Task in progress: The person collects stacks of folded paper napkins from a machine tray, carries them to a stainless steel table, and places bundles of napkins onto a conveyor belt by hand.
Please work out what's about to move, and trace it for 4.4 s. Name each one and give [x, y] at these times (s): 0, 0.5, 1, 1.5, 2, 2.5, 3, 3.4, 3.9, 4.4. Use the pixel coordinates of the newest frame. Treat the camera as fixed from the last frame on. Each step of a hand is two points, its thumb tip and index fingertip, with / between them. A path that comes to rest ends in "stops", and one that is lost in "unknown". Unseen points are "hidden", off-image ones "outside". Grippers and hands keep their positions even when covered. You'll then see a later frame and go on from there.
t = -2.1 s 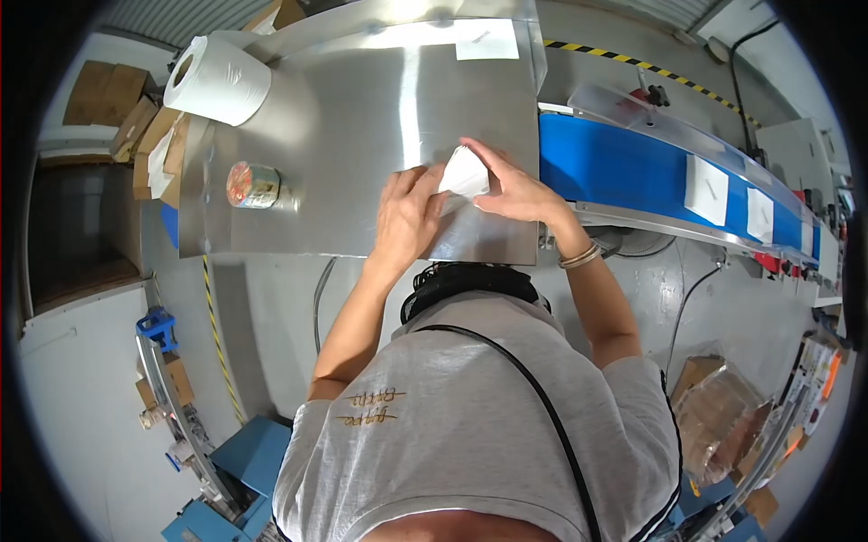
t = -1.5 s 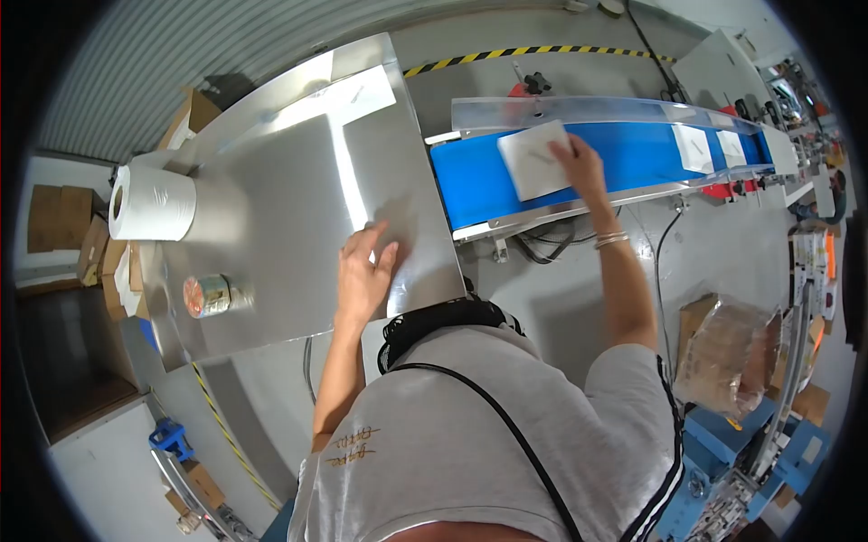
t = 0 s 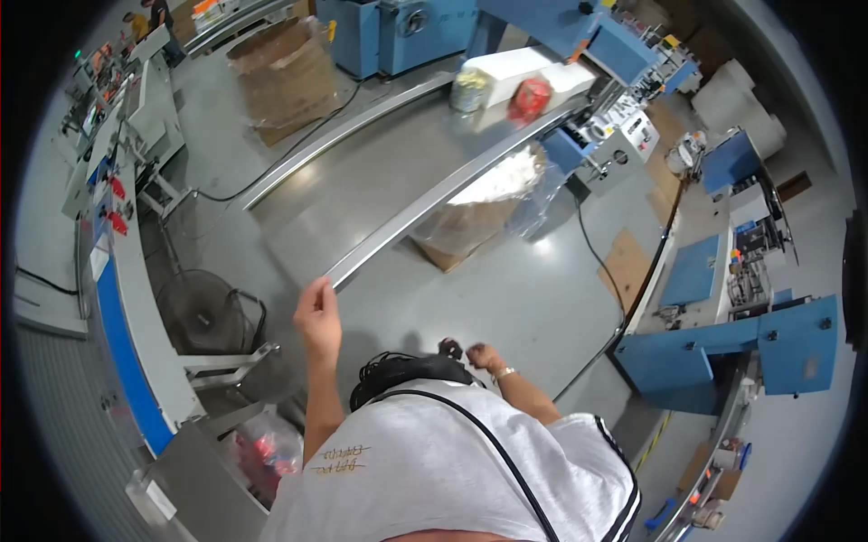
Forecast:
gold-topped can: [471, 91] [471, 91] [471, 91] [471, 91] [471, 91] [466, 85] [458, 97] [487, 132] [477, 143] [477, 143]
left hand: [327, 288]/[327, 281] [523, 207]/[520, 202] [478, 104]/[466, 83] [538, 111]/[529, 79] [547, 101]/[535, 83] [497, 88]/[486, 62] [480, 96]/[454, 73] [507, 125]/[493, 98] [464, 70]/[458, 81] [474, 65]/[466, 71]
right hand: [464, 350]/[467, 354] [538, 324]/[535, 328] [563, 172]/[559, 178] [551, 97]/[548, 90] [560, 95]/[558, 92] [541, 92]/[536, 84] [481, 81]/[476, 71] [486, 87]/[477, 70] [497, 81]/[491, 65] [548, 71]/[546, 69]

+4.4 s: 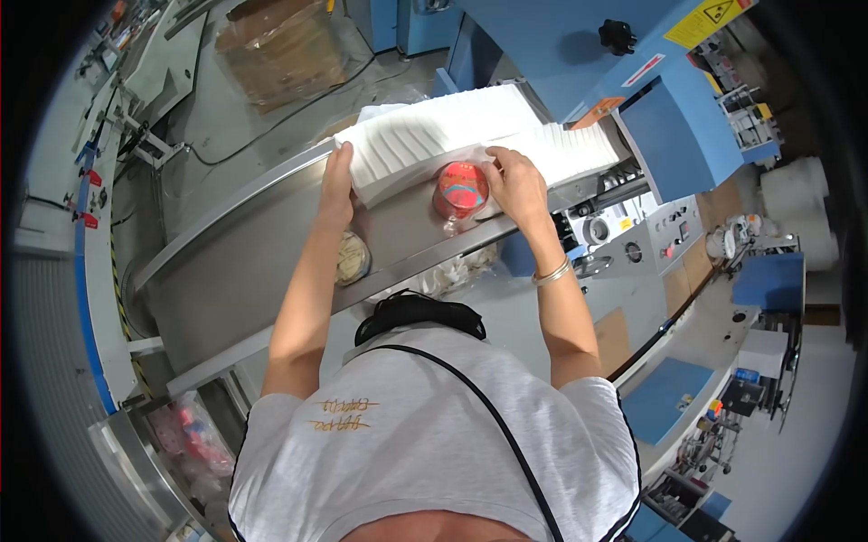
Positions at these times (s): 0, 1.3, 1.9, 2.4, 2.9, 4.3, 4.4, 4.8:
gold-topped can: [350, 257] [336, 154] [331, 160] [328, 165] [318, 185] stops
left hand: [348, 142]/[353, 139] [350, 151]/[336, 142] [338, 153]/[336, 144] [350, 170]/[329, 144] [454, 285]/[439, 257] [617, 334]/[606, 342] [618, 338]/[608, 345] [630, 348]/[621, 350]
right hand: [488, 164]/[490, 154] [332, 209]/[323, 191] [399, 245]/[400, 241] [398, 247]/[403, 246] [475, 343]/[477, 329] [586, 338]/[583, 338] [587, 342]/[583, 342] [602, 352]/[599, 352]

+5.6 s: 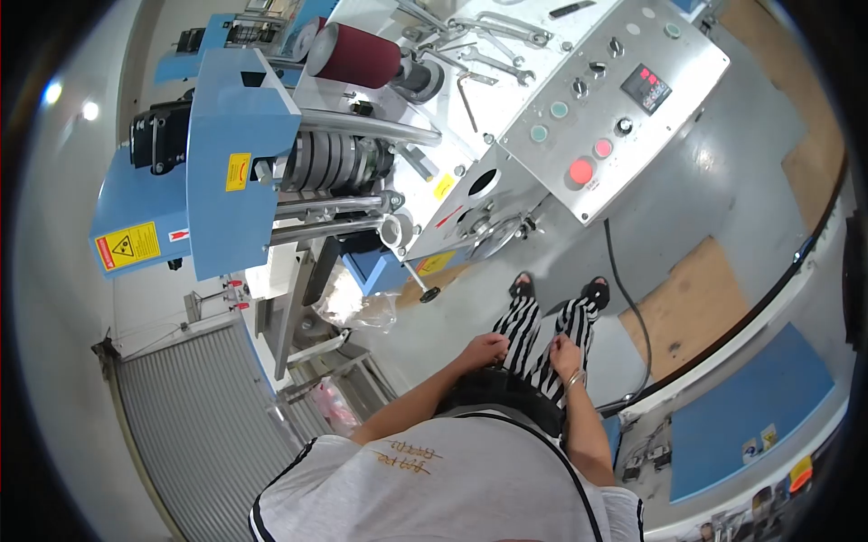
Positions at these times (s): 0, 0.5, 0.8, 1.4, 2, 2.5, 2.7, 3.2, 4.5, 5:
long stack of white napkins: [269, 275] [269, 275] [269, 275] [269, 275] [269, 275] [269, 275] [269, 275] [269, 275] [256, 261] [276, 247]
left hand: [507, 343]/[507, 347] [502, 348]/[504, 354] [488, 362]/[492, 361] [391, 398]/[407, 394] [340, 377]/[348, 372] [309, 349]/[320, 345] [300, 341]/[309, 337] [289, 335]/[304, 334] [245, 289]/[260, 285] [247, 284]/[262, 277]
right hand: [554, 343]/[555, 341] [545, 350]/[554, 347] [543, 352]/[543, 348] [469, 365]/[474, 356] [394, 347]/[401, 338] [351, 339]/[357, 332] [333, 328]/[339, 325] [309, 325]/[319, 320] [252, 306]/[246, 302] [247, 228]/[249, 223]

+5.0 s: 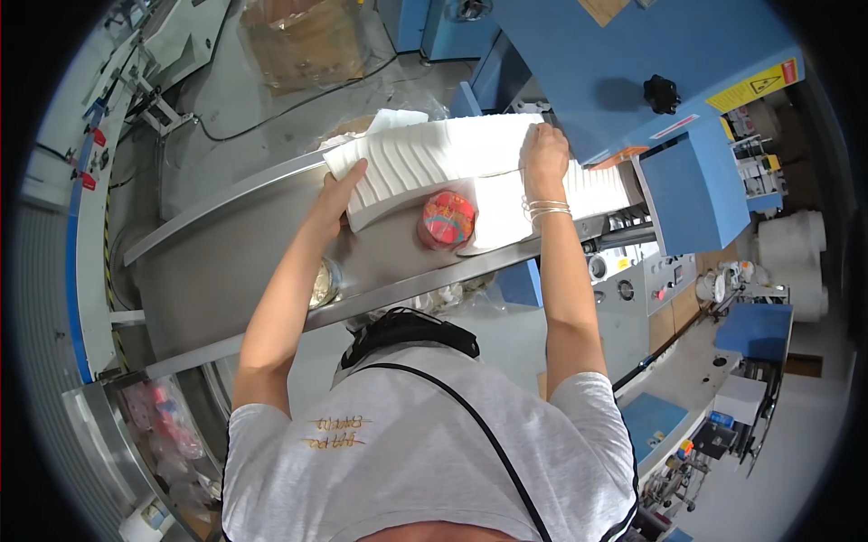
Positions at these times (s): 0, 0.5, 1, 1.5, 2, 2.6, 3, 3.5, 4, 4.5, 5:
gold-topped can: [323, 283] [323, 283] [323, 283] [323, 283] [323, 283] [305, 273] [430, 151] [494, 149] [494, 149] [494, 149] hidden
long stack of white napkins: [437, 159] [437, 161] [432, 162] [428, 163] [292, 202] [311, 213] [315, 212] [313, 215] [230, 253] [204, 287] [112, 355]
left hand: [365, 160]/[354, 168] [360, 162]/[350, 167] [361, 162]/[354, 164] [367, 160]/[358, 165] [230, 202]/[247, 202] [238, 219]/[241, 206] [236, 217]/[239, 212] [233, 219]/[239, 214] [191, 252]/[195, 239] [180, 289]/[188, 274] [116, 372]/[118, 353]
right hand: [534, 130]/[538, 128] [532, 121]/[539, 127] [529, 125]/[535, 126] [505, 128]/[523, 134] [362, 159]/[390, 161] [280, 295]/[305, 251] [393, 172]/[451, 124] [434, 162]/[468, 161] [294, 228]/[323, 217] [245, 276]/[272, 248] [131, 309]/[134, 277]

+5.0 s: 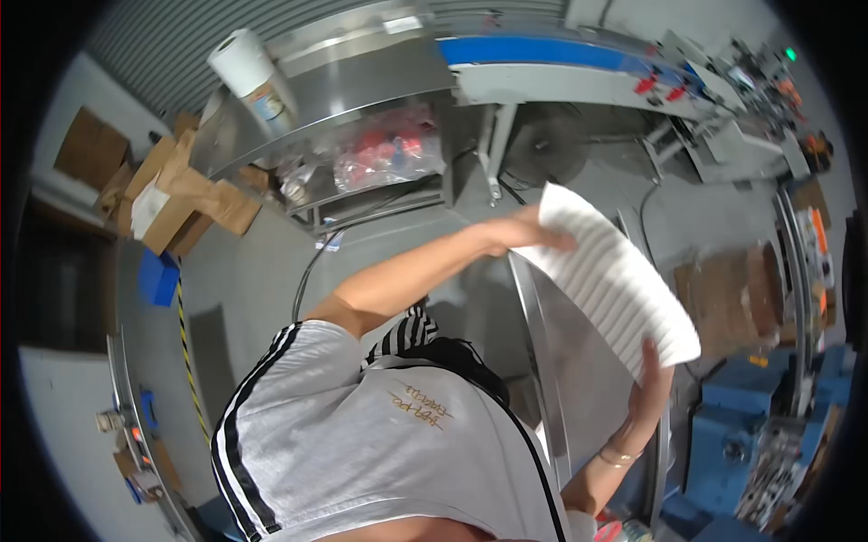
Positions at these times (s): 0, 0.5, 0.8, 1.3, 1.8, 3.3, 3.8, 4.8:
long stack of white napkins: [610, 282] [374, 96] [351, 90] [355, 90] [340, 93] stops
can with orange patterned top: [269, 107] [269, 107] [269, 107] [278, 98] [282, 82] stops
white napkin bundle: hidden hidden hidden hidden hidden [459, 19] outside outside
left hand: [569, 247]/[569, 228] [318, 77]/[322, 82] [298, 71]/[288, 75] [280, 82]/[275, 88] [431, 46]/[416, 31] [410, 50]/[406, 40] [408, 47]/[406, 37] [394, 53]/[393, 44]
right hand: [647, 341]/[658, 320] [400, 70]/[404, 68] [364, 56]/[372, 49] [387, 47]/[390, 45] [433, 36]/[431, 46] [470, 37]/[476, 44] [430, 50]/[427, 44] [463, 38]/[470, 30]

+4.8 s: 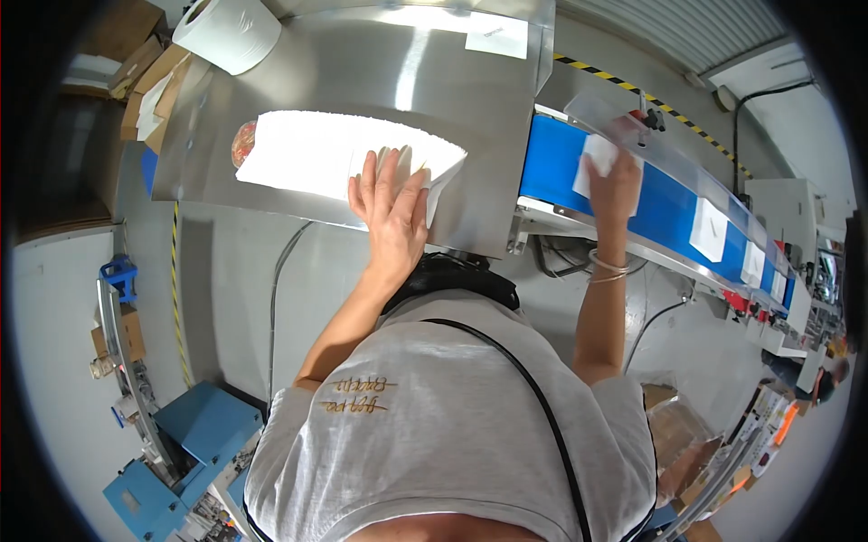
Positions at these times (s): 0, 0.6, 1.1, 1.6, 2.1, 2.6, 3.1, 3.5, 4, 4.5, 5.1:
white napkin bundle: [605, 172] [737, 255] [737, 255] [737, 255] [737, 255] [737, 255] hidden hidden hidden hidden hidden
white napkin bundle: hidden [577, 165] [739, 259] [739, 259] [739, 259] [739, 259] [739, 259] hidden hidden hidden hidden
white napkin bundle: hidden hidden [485, 170] [743, 268] [743, 268] [743, 268] [743, 268] [743, 268] [743, 268] hidden hidden
white napkin bundle: hidden hidden hidden [383, 173] [576, 165] [750, 259] stops
white napkin bundle: hidden hidden hidden hidden hidden [478, 157] [602, 190] stops
white napkin bundle: hidden hidden hidden hidden hidden hidden [283, 183] [539, 152] [658, 200] stops
white napkin bundle: hidden hidden hidden hidden hidden hidden hidden hidden [405, 158] [601, 170] [601, 170]
white napkin bundle: hidden hidden hidden hidden hidden hidden hidden hidden hidden [366, 146] [562, 156]
left hand: [419, 195]/[425, 173] [406, 193]/[409, 169] [396, 186]/[391, 160] [394, 188]/[400, 169] [378, 182]/[381, 161] [365, 177]/[359, 151] [366, 182]/[370, 161] [348, 174]/[350, 152] [343, 167]/[342, 143] [340, 173]/[344, 154] [325, 166]/[325, 145]
right hand: [572, 161]/[595, 148] [590, 156]/[611, 159] [512, 151]/[518, 154] [441, 184]/[440, 145] [576, 155]/[606, 149] [513, 144]/[524, 148] [420, 173]/[425, 132] [566, 146]/[583, 149] [428, 148]/[439, 129] [470, 149]/[487, 117] [568, 146]/[591, 144]

